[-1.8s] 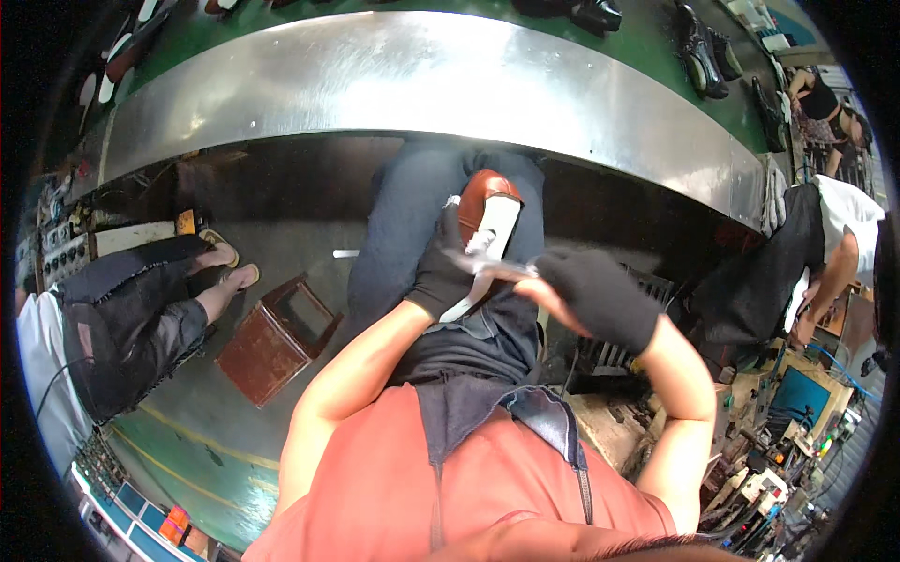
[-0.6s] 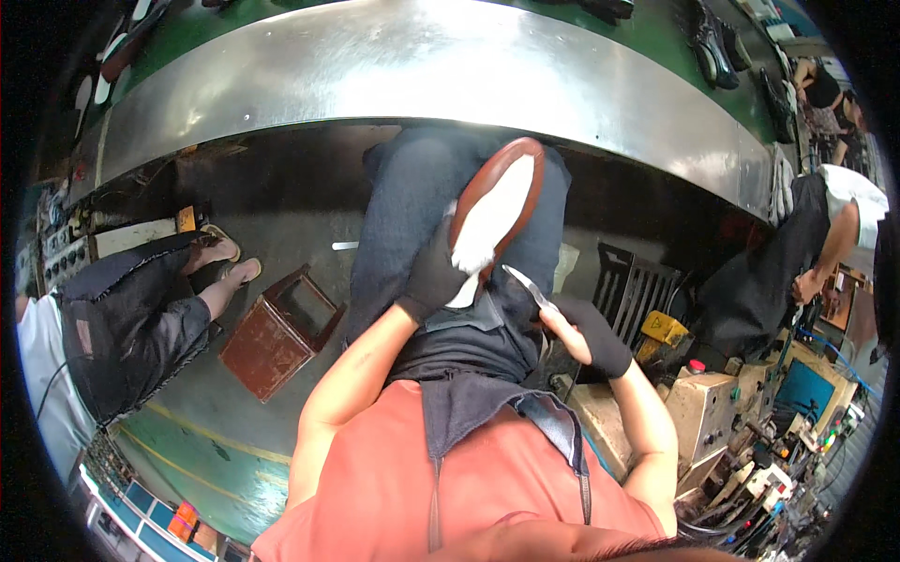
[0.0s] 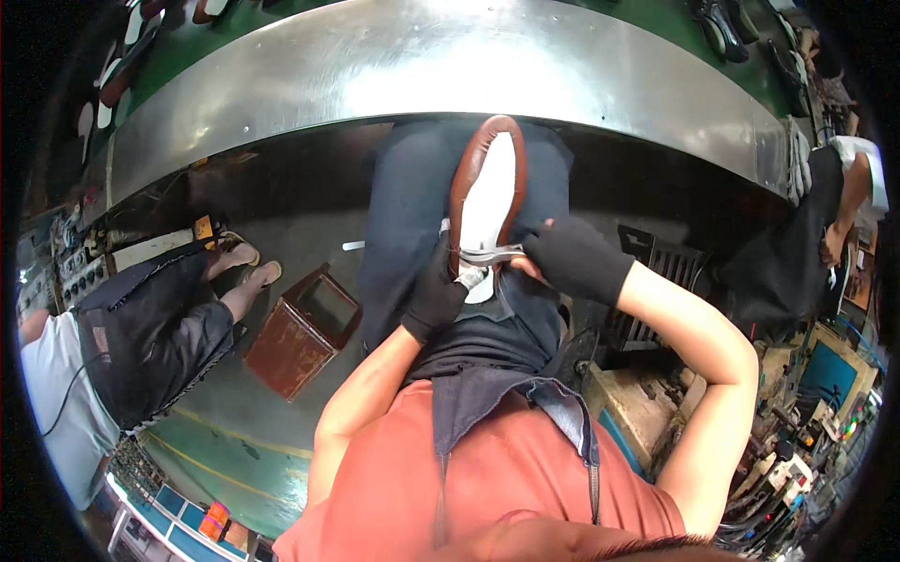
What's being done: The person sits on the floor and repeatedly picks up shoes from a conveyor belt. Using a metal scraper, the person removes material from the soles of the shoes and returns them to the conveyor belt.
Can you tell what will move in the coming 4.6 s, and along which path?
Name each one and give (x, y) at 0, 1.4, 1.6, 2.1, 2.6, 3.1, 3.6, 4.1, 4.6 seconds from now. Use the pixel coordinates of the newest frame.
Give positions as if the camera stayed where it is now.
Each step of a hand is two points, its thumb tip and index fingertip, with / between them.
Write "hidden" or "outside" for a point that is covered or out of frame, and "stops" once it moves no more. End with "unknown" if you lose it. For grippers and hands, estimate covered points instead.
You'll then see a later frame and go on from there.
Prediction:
brown leather shoe with white sole: (488, 201) (499, 201) (495, 200) (488, 205) (481, 200) (471, 204) (496, 209) (380, 150) outside
metal plier-like scraper tool: (499, 254) (511, 247) (504, 242) (507, 251) (501, 250) (453, 312) (449, 355) (546, 264) (528, 253)
left hand: (484, 274)/(461, 230) (465, 211)/(492, 205) (460, 210)/(477, 195) (466, 263)/(439, 223) (476, 243)/(451, 205) (451, 260)/(454, 237) (486, 234)/(474, 198) (375, 163)/(390, 150) outside
right hand: (518, 265)/(542, 260) (521, 247)/(529, 271) (522, 264)/(546, 251) (530, 267)/(552, 265) (517, 260)/(538, 234) (480, 309)/(498, 293) (480, 374)/(503, 333) (544, 285)/(545, 305) (534, 274)/(532, 292)

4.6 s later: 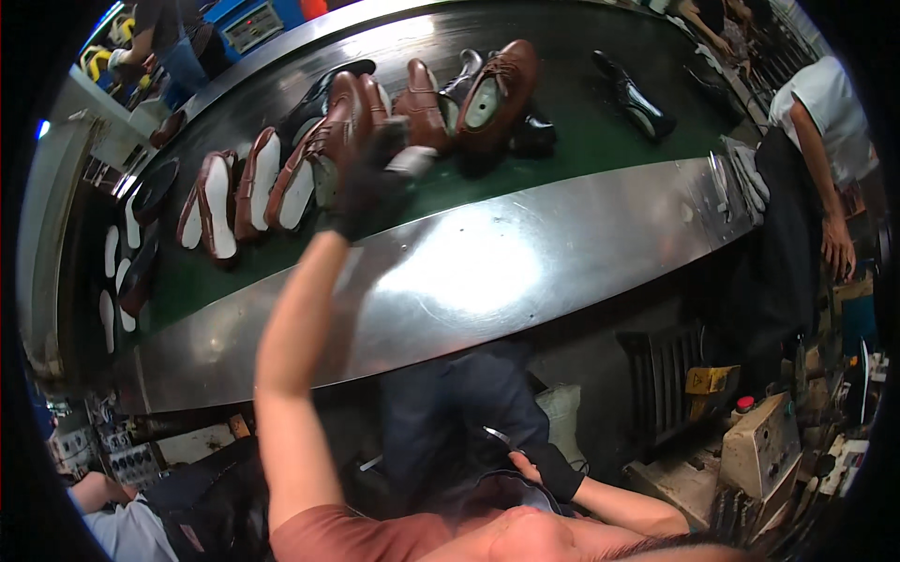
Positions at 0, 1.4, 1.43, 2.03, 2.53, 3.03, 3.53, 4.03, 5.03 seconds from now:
metal plier-like scraper tool: (502, 440) (517, 432) (516, 436) (486, 505) (493, 519) (500, 532) (474, 422) (485, 431) (494, 476)
brown leather shoe with white sole: (496, 93) (432, 451) (439, 448) (446, 448) (479, 513) (465, 492) (469, 427) (467, 421) (482, 412)
left hand: (432, 164)/(406, 124) (433, 452)/(421, 430) (437, 448)/(429, 427) (391, 417)/(445, 410) (406, 523)/(464, 489) (393, 453)/(440, 449) (457, 444)/(432, 419) (463, 444)/(427, 419) (482, 468)/(466, 448)
right hand: (510, 458)/(516, 467) (524, 451)/(524, 468) (523, 456)/(522, 472) (468, 462)/(457, 483) (510, 526)/(504, 516) (497, 533)/(500, 514) (487, 441)/(503, 442) (503, 438)/(520, 425) (512, 492)/(529, 485)

